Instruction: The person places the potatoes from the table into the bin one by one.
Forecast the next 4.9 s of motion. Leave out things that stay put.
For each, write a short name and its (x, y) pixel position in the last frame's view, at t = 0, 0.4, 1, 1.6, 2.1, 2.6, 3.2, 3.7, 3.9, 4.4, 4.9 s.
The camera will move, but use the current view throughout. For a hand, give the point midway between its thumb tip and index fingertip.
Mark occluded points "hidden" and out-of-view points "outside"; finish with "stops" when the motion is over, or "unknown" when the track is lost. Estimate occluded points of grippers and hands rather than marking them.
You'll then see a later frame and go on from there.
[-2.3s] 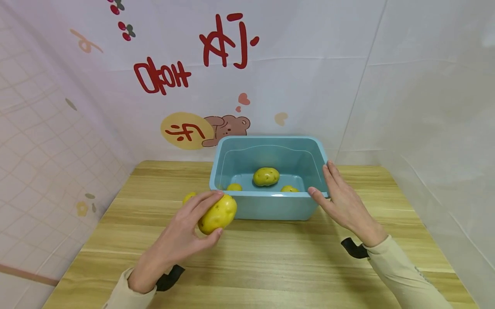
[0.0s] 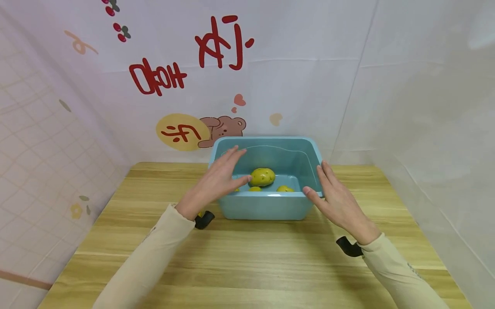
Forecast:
yellow potato: (201, 214) (201, 214) (201, 214) (201, 214) (189, 204) (188, 205) (184, 205) (180, 202) (180, 201) (179, 197) (186, 188)
left hand: (249, 165) (215, 163) (192, 190) (198, 203) (198, 207) (196, 209) (192, 206) (188, 206) (187, 205) (189, 202) (197, 198)

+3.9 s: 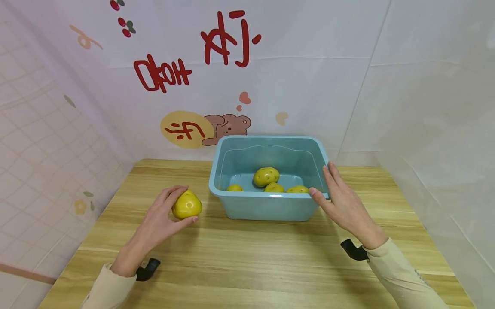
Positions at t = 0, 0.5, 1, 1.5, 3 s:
yellow potato: (186, 204) (186, 204) hidden hidden (250, 170)
left hand: (191, 204) (194, 202) (202, 197) (213, 191) (250, 168)

